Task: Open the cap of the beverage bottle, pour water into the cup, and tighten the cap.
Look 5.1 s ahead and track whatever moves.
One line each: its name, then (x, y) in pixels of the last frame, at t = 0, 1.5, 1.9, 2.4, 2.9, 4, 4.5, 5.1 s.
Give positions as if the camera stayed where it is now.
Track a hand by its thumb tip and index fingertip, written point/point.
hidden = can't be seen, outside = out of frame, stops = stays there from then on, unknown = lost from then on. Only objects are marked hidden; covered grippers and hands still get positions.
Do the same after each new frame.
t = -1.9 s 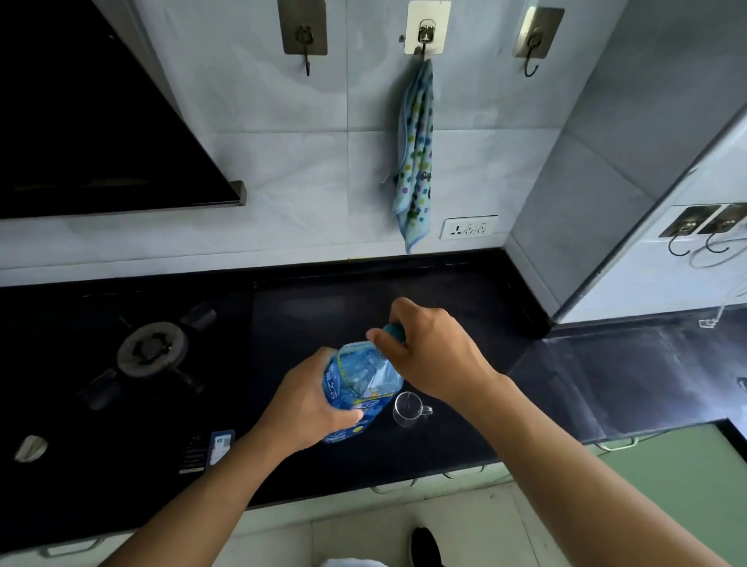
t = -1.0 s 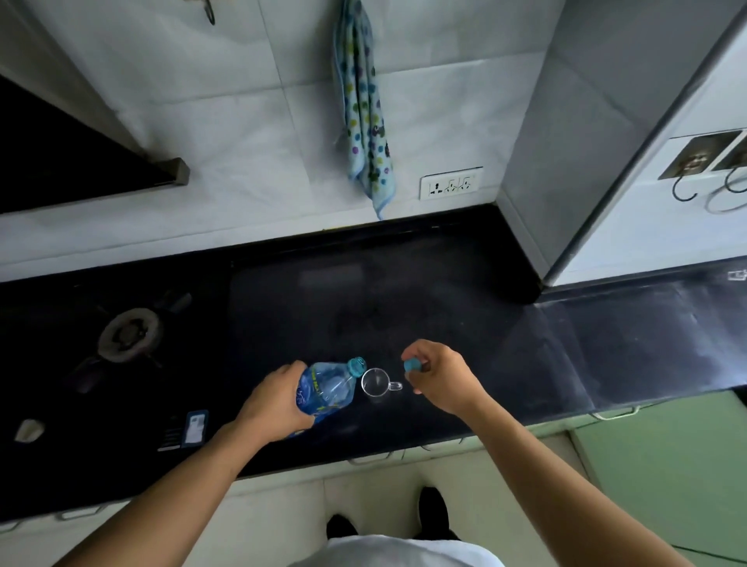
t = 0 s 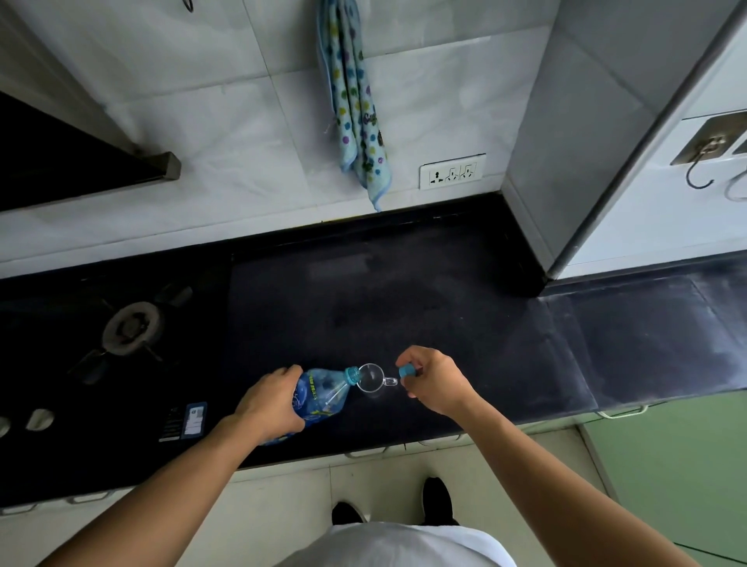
blue plastic beverage bottle: (309, 399) (310, 404) (311, 404) (311, 405) (311, 406) (308, 393) (305, 384) (306, 369)
light blue bottle cap: (407, 371) (412, 379) (413, 380) (414, 381) (414, 382) (327, 346) (320, 342) (322, 318)
left hand: (300, 425)/(299, 390) (307, 428)/(301, 388) (307, 429)/(302, 387) (307, 428)/(303, 390) (310, 431)/(303, 391) (310, 423)/(297, 384) (309, 414)/(294, 373) (309, 395)/(293, 357)
right hand: (408, 377)/(401, 368) (413, 387)/(406, 378) (414, 387)/(407, 379) (415, 388)/(408, 379) (416, 389)/(409, 380) (335, 354)/(320, 339) (296, 325)/(350, 335) (317, 326)/(327, 321)

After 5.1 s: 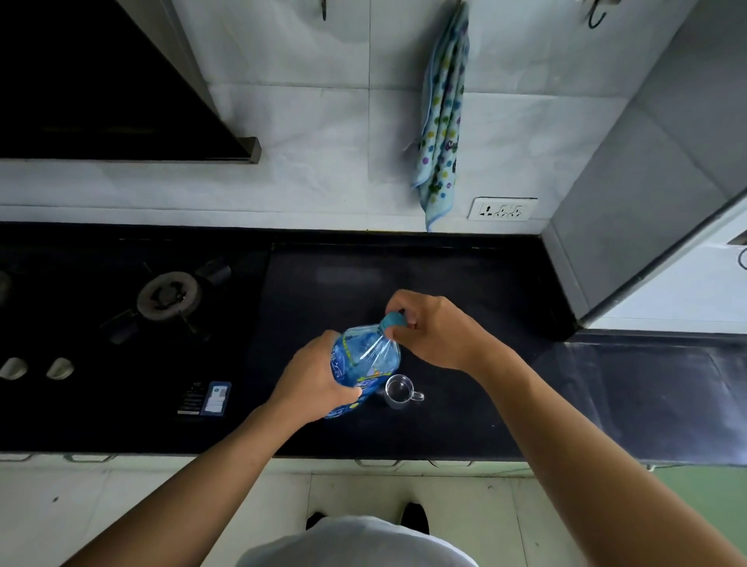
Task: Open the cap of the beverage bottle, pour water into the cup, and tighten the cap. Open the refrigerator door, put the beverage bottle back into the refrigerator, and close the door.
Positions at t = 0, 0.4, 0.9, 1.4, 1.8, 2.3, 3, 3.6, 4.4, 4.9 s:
blue plastic beverage bottle: (360, 367) (358, 375) (355, 389) (359, 382) (359, 387) (316, 387) hidden hidden hidden hidden
light blue bottle cap: (393, 321) (393, 336) (393, 345) (400, 331) (372, 324) (331, 314) hidden hidden hidden hidden
left hand: (359, 393)/(348, 353) (352, 403)/(354, 353) (349, 417)/(355, 366) (357, 408)/(353, 361) (355, 415)/(342, 377) (327, 415)/(302, 362) unknown
right hand: (387, 327)/(397, 325) (379, 338)/(405, 333) (377, 333)/(405, 345) (390, 311)/(416, 345) (388, 317)/(406, 352) (364, 342)/(336, 339) unknown

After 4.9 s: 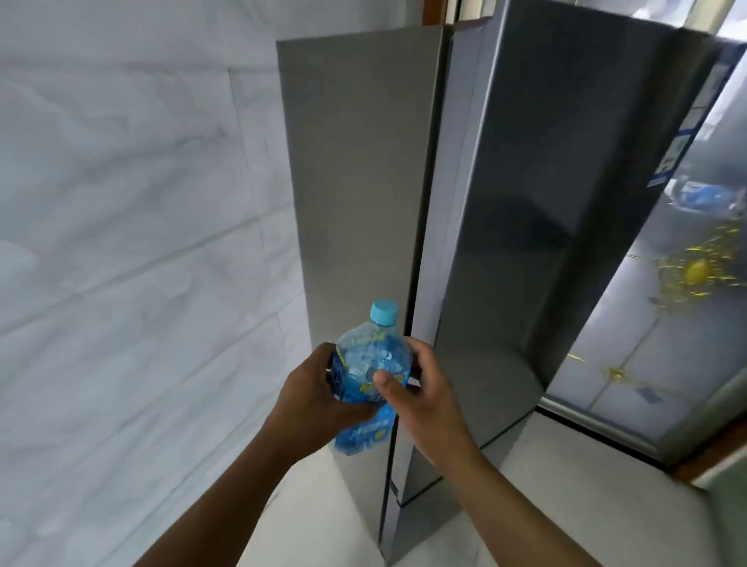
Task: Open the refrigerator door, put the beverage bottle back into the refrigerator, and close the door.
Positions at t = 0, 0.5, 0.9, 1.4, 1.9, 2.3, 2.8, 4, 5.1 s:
blue plastic beverage bottle: (369, 380) (354, 342) (360, 330) (366, 345) (460, 395) (575, 437) (718, 416) (555, 226) (502, 204)
light blue bottle cap: (384, 311) (360, 266) (366, 252) (374, 258) (502, 311) (667, 356) outside (579, 168) (510, 162)
dark gray refrigerator door: (543, 240) (543, 240) (539, 264) (547, 279) (683, 353) outside outside outside outside
left hand: (381, 406)/(355, 362) (367, 368)/(344, 328) (374, 356)/(350, 315) (377, 373)/(355, 324) (455, 434)/(451, 372) (560, 472)/(557, 400) (690, 448)/(676, 387) (557, 242)/(540, 219) (506, 218)/(482, 200)
right hand: (374, 371)/(389, 340) (402, 330)/(411, 313) (423, 310)/(425, 307) (443, 327)/(445, 318) (646, 410)/(662, 410) outside outside (672, 306)/(682, 297) (613, 283)/(614, 282)

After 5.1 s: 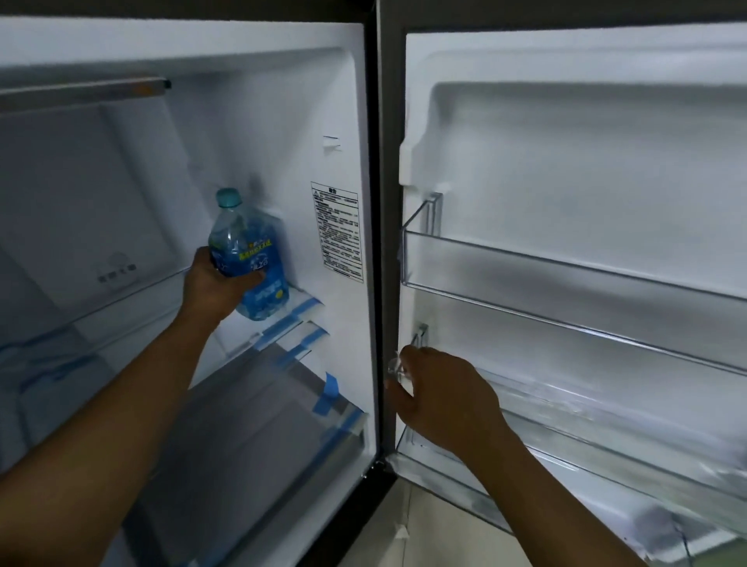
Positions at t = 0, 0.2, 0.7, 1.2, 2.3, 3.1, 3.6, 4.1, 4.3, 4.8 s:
light blue bottle cap: (228, 198) (225, 191) (218, 194) (210, 208) (210, 208) hidden hidden hidden hidden hidden
dark gray refrigerator door: (584, 298) (590, 308) (608, 309) (638, 356) outside outside outside outside outside hidden
left hand: (263, 274)/(228, 251) (262, 267)/(231, 245) (260, 276)/(239, 262) (451, 422)/(447, 403) outside unknown
right hand: (387, 375)/(397, 362) (391, 376)/(405, 366) (392, 378)/(406, 376) (463, 463)/(486, 424) unknown

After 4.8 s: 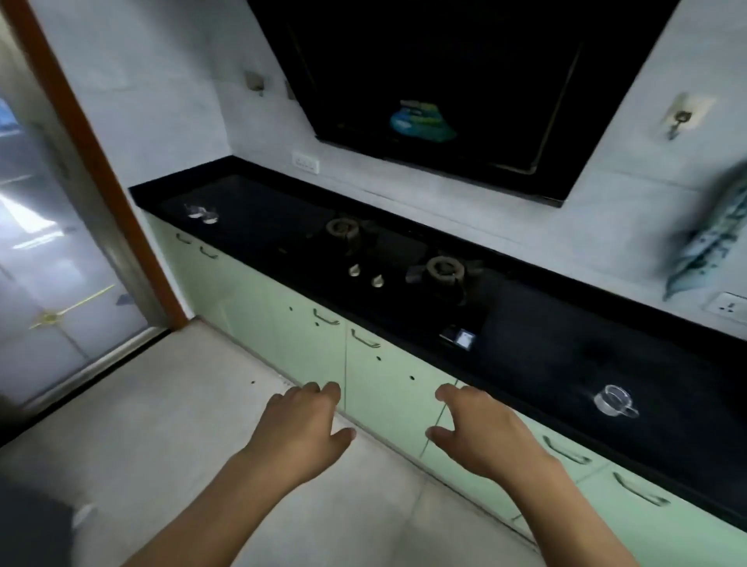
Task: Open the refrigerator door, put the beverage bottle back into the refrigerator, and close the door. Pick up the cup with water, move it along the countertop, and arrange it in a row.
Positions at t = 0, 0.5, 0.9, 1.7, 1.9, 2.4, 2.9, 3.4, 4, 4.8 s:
small clear glass cup with handle: (613, 401) (613, 401) (613, 401) (613, 401) (613, 401) (612, 397) (611, 391) (590, 358) (510, 319) (320, 278)
left hand: (358, 422)/(337, 401) (534, 385)/(518, 367) (603, 381)/(593, 363) (602, 408)/(589, 386) (603, 410)/(590, 388) (611, 410)/(607, 395) (620, 404)/(610, 388) (598, 370)/(586, 355) (518, 329)/(506, 316) (327, 285)/(313, 278)
right hand: (426, 425)/(437, 396) (596, 410)/(608, 400) (661, 410)/(675, 411) (641, 413)/(644, 410) (639, 412)/(642, 409) (634, 405)/(637, 415) (631, 401)/(631, 410) (608, 370)/(613, 377) (528, 326)/(532, 333) (334, 281)/(341, 285)

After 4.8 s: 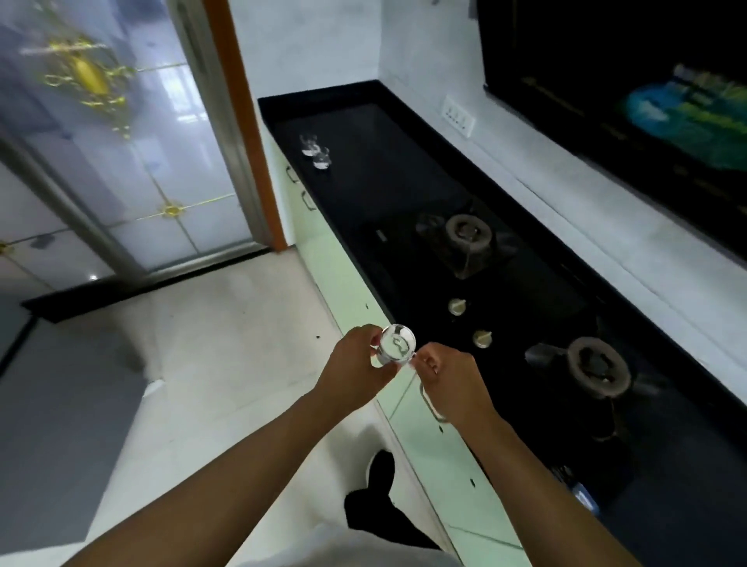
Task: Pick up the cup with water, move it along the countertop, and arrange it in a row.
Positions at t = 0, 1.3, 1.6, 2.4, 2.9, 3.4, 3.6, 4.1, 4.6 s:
small clear glass cup with handle: (396, 345) (308, 154) (315, 156) (328, 169) (327, 171) (325, 168) (325, 168) (325, 168) hidden
left hand: (400, 364)/(386, 338) (308, 160)/(302, 153) (317, 163)/(311, 155) (326, 175)/(324, 168) (326, 178)/(324, 170) (312, 160)/(308, 152) (303, 142)/(301, 135) (306, 167)/(319, 160) (314, 333)/(351, 322)
right hand: (413, 360)/(421, 370) (318, 161)/(318, 166) (324, 162)/(324, 165) (337, 176)/(335, 178) (335, 176)/(335, 179) (331, 159)/(341, 159) (328, 148)/(341, 147) (319, 182)/(337, 188) (305, 383)/(326, 418)

